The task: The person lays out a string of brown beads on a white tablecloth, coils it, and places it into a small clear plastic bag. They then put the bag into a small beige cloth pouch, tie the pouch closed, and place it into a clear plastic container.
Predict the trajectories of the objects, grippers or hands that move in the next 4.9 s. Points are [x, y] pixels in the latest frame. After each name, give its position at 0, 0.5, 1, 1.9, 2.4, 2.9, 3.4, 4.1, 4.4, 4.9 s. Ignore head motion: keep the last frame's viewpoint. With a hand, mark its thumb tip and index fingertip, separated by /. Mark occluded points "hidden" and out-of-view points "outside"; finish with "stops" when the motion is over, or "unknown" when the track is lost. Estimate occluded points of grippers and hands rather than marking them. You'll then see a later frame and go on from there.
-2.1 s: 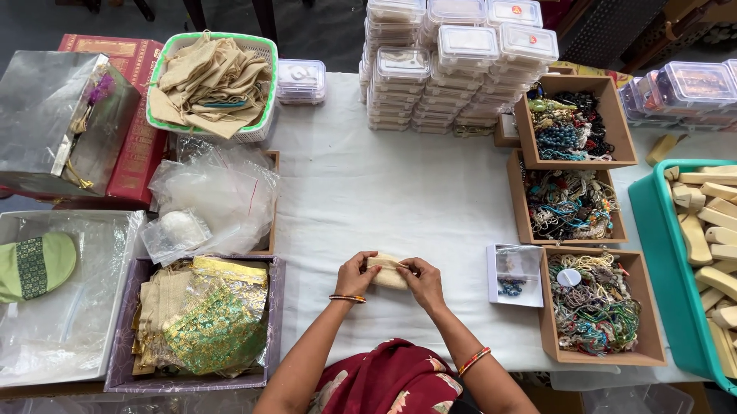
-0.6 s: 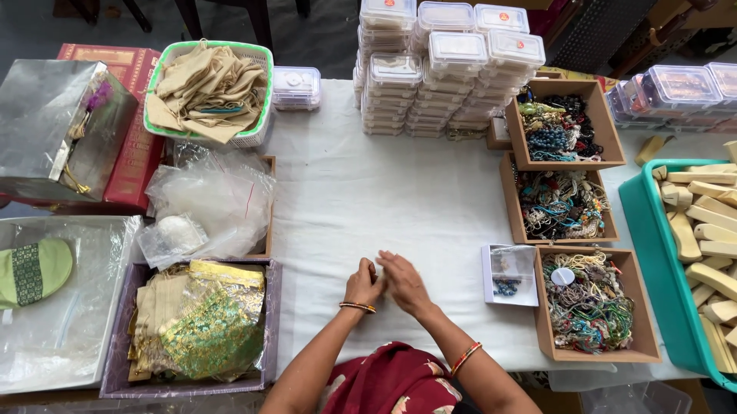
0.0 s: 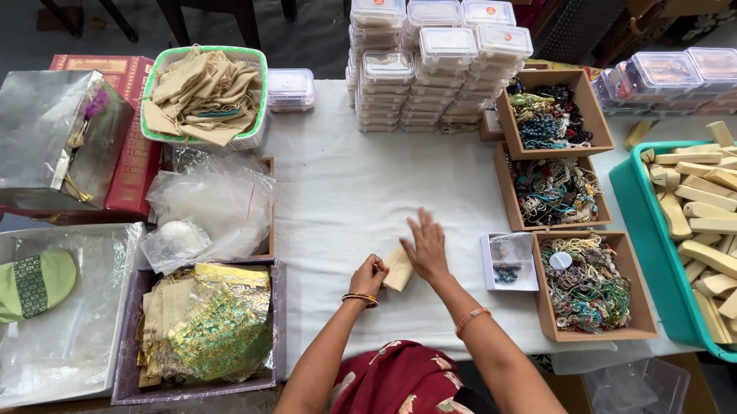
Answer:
left hand: [387, 268]/[380, 268] [375, 269]/[382, 265] [393, 255]/[393, 260] [392, 269]/[395, 255] [391, 266]/[395, 255] [402, 257]/[396, 264] [395, 262]/[378, 245] [398, 255]/[385, 245] [410, 271]/[400, 255] [399, 274]/[394, 267]
right hand: [404, 237]/[416, 215] [392, 279]/[390, 257] [406, 258]/[413, 238] [394, 272]/[392, 244] [398, 285]/[412, 245] [417, 248]/[415, 243] [405, 268]/[413, 259] [406, 249]/[414, 242] [412, 253]/[416, 253] [413, 247]/[408, 240]

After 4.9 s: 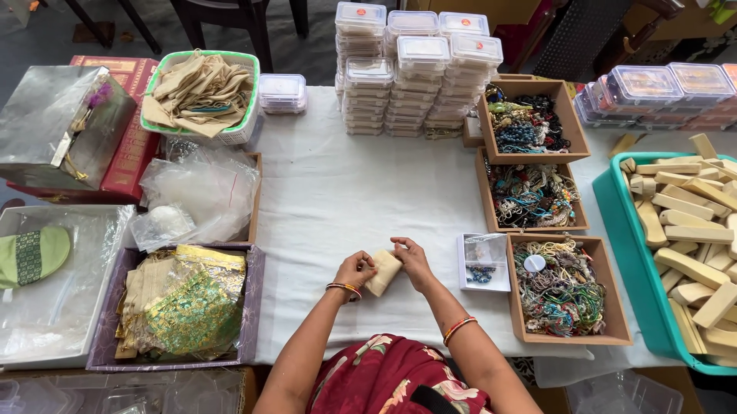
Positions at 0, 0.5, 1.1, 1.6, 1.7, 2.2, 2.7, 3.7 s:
right hand: [392, 247]/[389, 240] [375, 262]/[369, 257] [378, 248]/[378, 242] [379, 275]/[375, 268] [378, 270]/[376, 263] [380, 272]/[378, 267] [375, 259]/[376, 246] [377, 291]/[373, 262]

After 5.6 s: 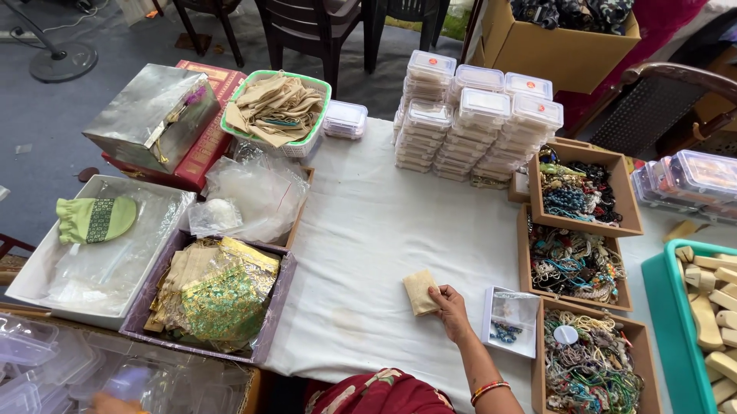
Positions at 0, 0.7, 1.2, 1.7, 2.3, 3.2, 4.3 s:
small beige cloth pouch: [421, 292] [426, 289] [432, 272] [415, 274] [419, 268] [407, 296] [408, 300]
clear plastic container with lid: [127, 383] [393, 293] [390, 275] [400, 287] [405, 296] stops
left hand: [136, 400]/[108, 395] [389, 304]/[396, 268] [380, 276]/[378, 258] [401, 307]/[389, 261] [393, 315]/[392, 265] [401, 297]/[396, 275] [402, 293]/[398, 284]
right hand: [430, 287]/[431, 289] [436, 284]/[435, 287] [440, 281]/[434, 280] [417, 301]/[421, 287] [435, 274]/[439, 265] [416, 283]/[422, 285] [416, 296]/[420, 295]

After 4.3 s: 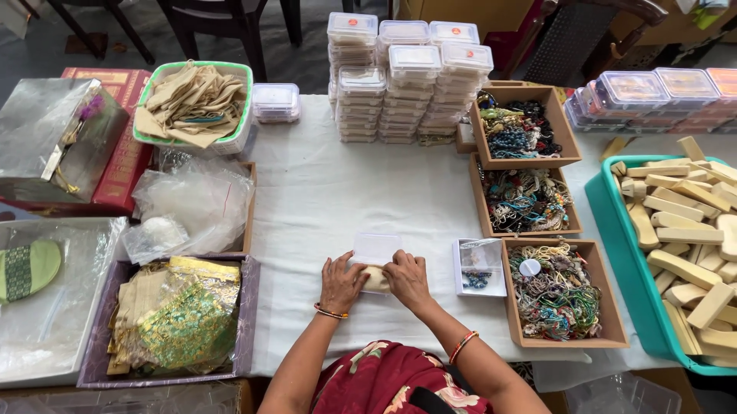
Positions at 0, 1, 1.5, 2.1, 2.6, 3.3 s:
small beige cloth pouch: [375, 278] [374, 274] [381, 287] [386, 260] stops
clear plastic container with lid: [375, 278] [374, 273] [381, 286] [386, 259] stops
left hand: [369, 273]/[363, 265] [371, 278]/[364, 259] [378, 272]/[372, 273] [384, 263]/[377, 242] [382, 268]/[383, 249] [358, 272]/[334, 236]
right hand: [383, 273]/[387, 271] [383, 286]/[382, 260] [393, 275]/[394, 255] [400, 259]/[407, 222] [401, 268]/[395, 247] [397, 267]/[394, 250]

